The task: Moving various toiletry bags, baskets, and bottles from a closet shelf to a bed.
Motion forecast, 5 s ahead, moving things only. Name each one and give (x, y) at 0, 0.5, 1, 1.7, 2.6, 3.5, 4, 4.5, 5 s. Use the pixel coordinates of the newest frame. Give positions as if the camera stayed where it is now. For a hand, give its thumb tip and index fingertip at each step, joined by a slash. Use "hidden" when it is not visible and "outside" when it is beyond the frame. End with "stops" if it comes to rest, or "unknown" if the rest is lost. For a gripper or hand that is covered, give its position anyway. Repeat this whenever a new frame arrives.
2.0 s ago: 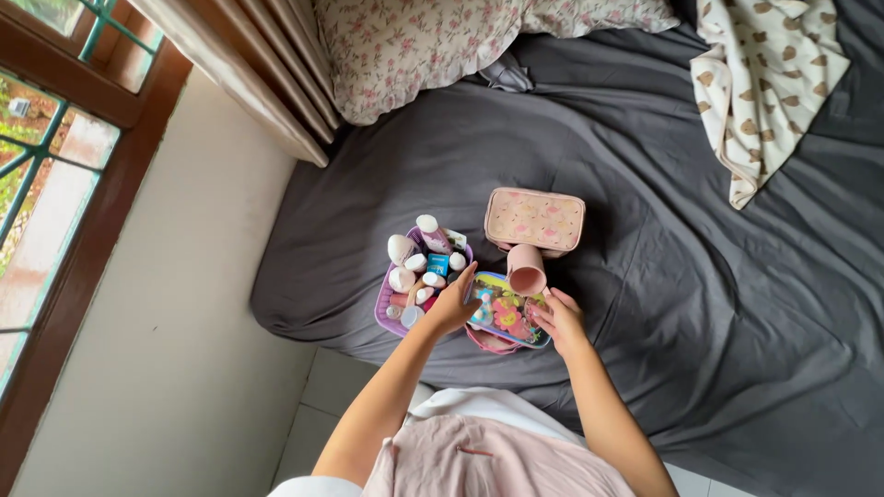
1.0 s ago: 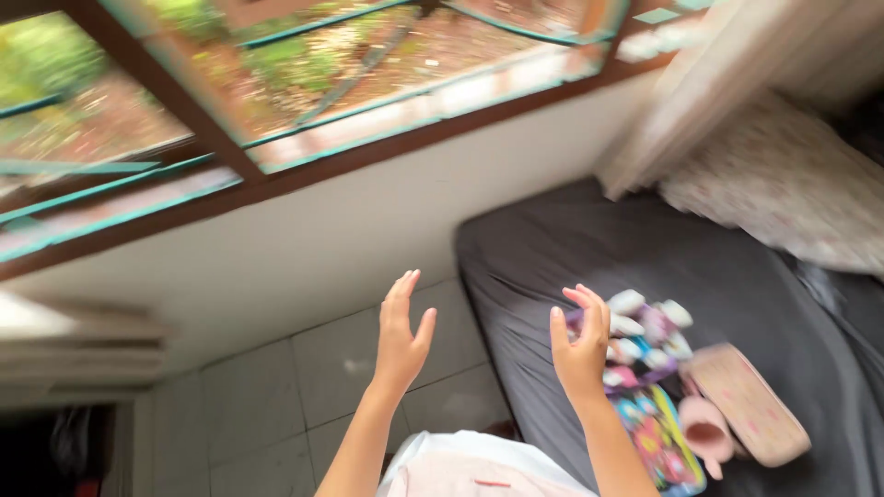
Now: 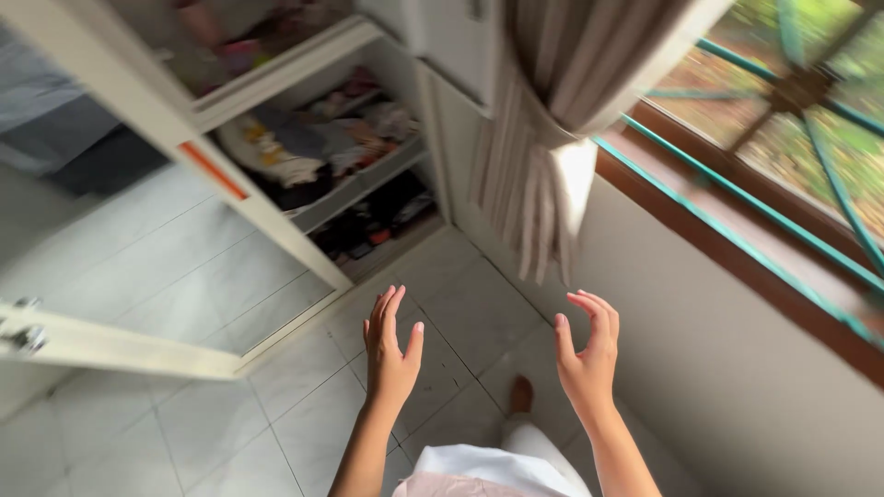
beige hairbrush: hidden (296, 30) (296, 30) (296, 30) (289, 31) (261, 10) (289, 21) (369, 61) (462, 141)
left hand: (418, 325)/(402, 288) (376, 242)/(348, 220) (339, 187)/(313, 169) (269, 78)/(250, 57) (249, 18)/(235, 7) (209, 4)/outside outside (293, 10)/(303, 5) (388, 58)/(407, 51)
right hand: (560, 316)/(571, 297) (474, 174)/(473, 157) (406, 124)/(404, 109) (317, 63)/(316, 53) (299, 12)/(298, 4) (303, 5)/outside outside (392, 34)/(388, 35) (482, 152)/(482, 148)

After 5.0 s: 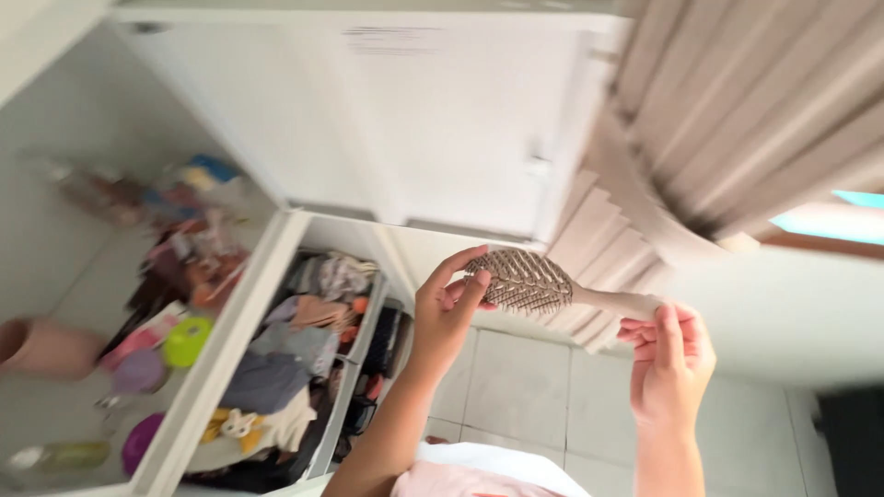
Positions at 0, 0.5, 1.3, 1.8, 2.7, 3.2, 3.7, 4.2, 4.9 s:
beige hairbrush: (559, 290) outside outside outside outside outside outside hidden hidden
left hand: (488, 277)/(489, 249) (883, 434)/(882, 401) outside outside outside outside outside outside outside
right hand: (667, 311)/(656, 305) outside outside outside outside outside outside outside (592, 385)/(587, 354)

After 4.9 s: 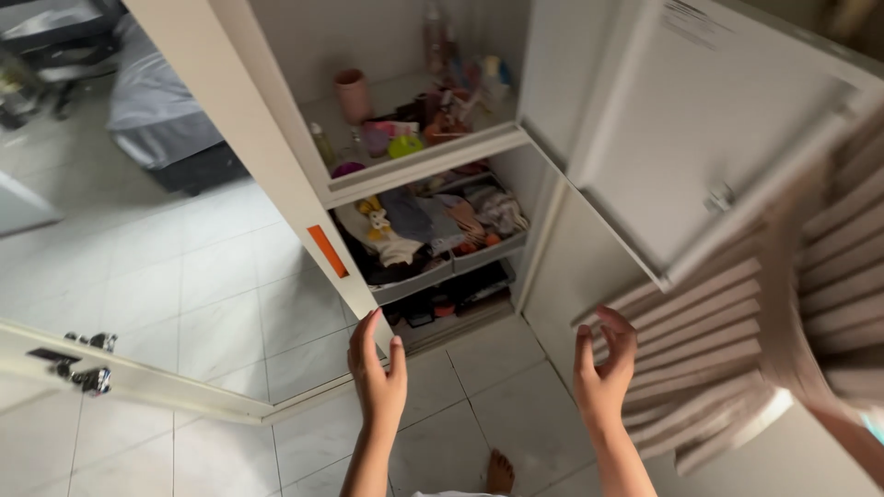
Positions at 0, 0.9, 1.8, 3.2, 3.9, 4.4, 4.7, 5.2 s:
clear bottle with yellow cap: (493, 84) (493, 84) (486, 80) (509, 103) (611, 258) outside outside outside
left hand: (396, 340)/(377, 312) (386, 193)/(375, 169) (404, 120)/(401, 98) (443, 119)/(448, 100) (570, 284)/(603, 216) outside/(684, 474) outside outside
right hand: (584, 331)/(602, 311) (498, 163)/(502, 152) (479, 88)/(501, 65) (508, 101)/(521, 94) (592, 260)/(637, 262) outside outside outside

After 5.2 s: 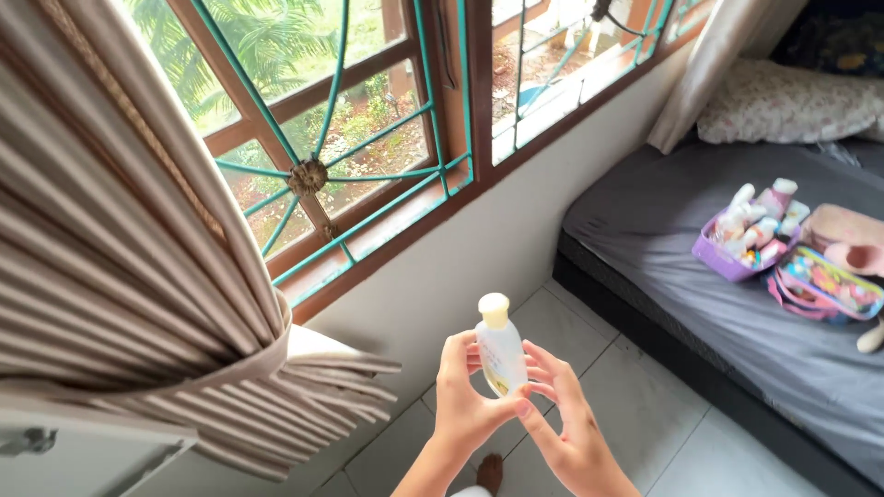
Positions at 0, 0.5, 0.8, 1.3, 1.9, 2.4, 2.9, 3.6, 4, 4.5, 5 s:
clear bottle with yellow cap: (501, 351) (554, 260) (639, 231) (747, 215) (792, 222) (765, 190) (799, 226) (830, 246) (830, 246) (830, 246) hidden
left hand: (530, 383)/(488, 333) (577, 282)/(542, 243) (671, 244)/(631, 203) (779, 200)/(763, 176) (800, 213)/(801, 195) (775, 188)/(767, 178) (815, 220)/(797, 211) (813, 222)/(801, 214) (790, 186)/(779, 175) (674, 189)/(661, 177) (535, 308)/(516, 299)
right hand: (520, 403)/(529, 344) (570, 305)/(588, 269) (641, 280)/(671, 245) (754, 238)/(778, 211) (830, 217)/(851, 201) (858, 209)/(874, 204) (883, 197)/outside outside (869, 197)/(878, 177) (747, 170)/(745, 147) (591, 236)/(575, 215)

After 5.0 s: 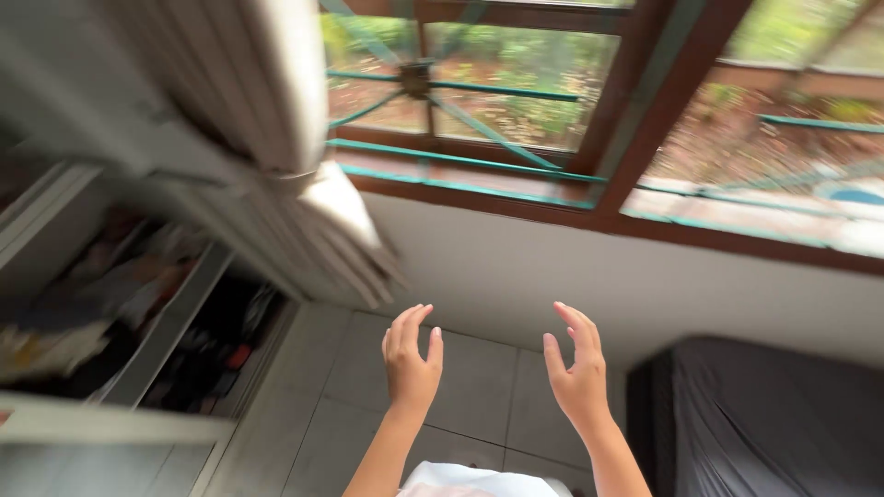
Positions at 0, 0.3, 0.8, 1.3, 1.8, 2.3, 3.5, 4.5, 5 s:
left hand: (436, 331)/(429, 309) (323, 343)/(309, 325) (217, 303)/(198, 292) (138, 278)/(111, 270) (66, 265)/(38, 258) outside outside outside outside
right hand: (549, 338)/(558, 307) (420, 304)/(415, 273) (291, 251)/(272, 227) (194, 224)/(173, 207) (118, 206)/(97, 191) (11, 200)/outside outside outside outside

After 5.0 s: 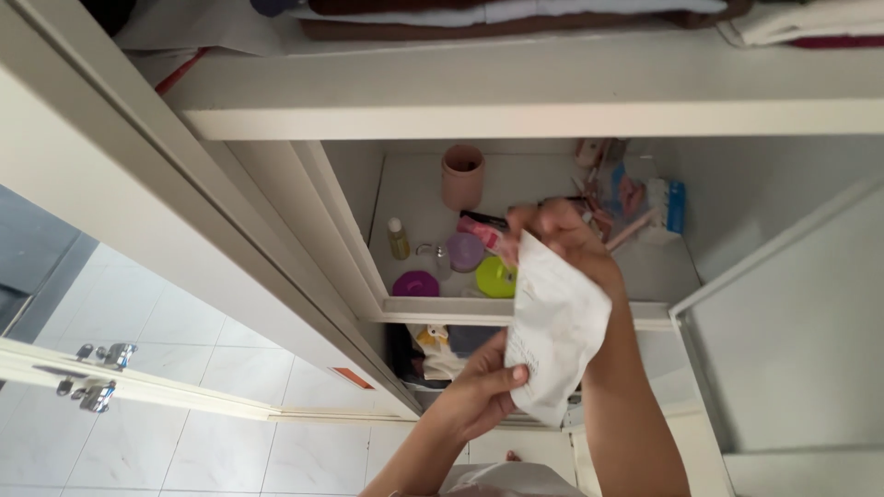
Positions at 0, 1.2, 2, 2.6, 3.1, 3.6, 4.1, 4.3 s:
white skincare sachet: (555, 329) outside outside hidden hidden hidden hidden hidden
left hand: (525, 365)/(543, 329) outside outside unknown
right hand: (567, 252)/(558, 230) outside outside unknown

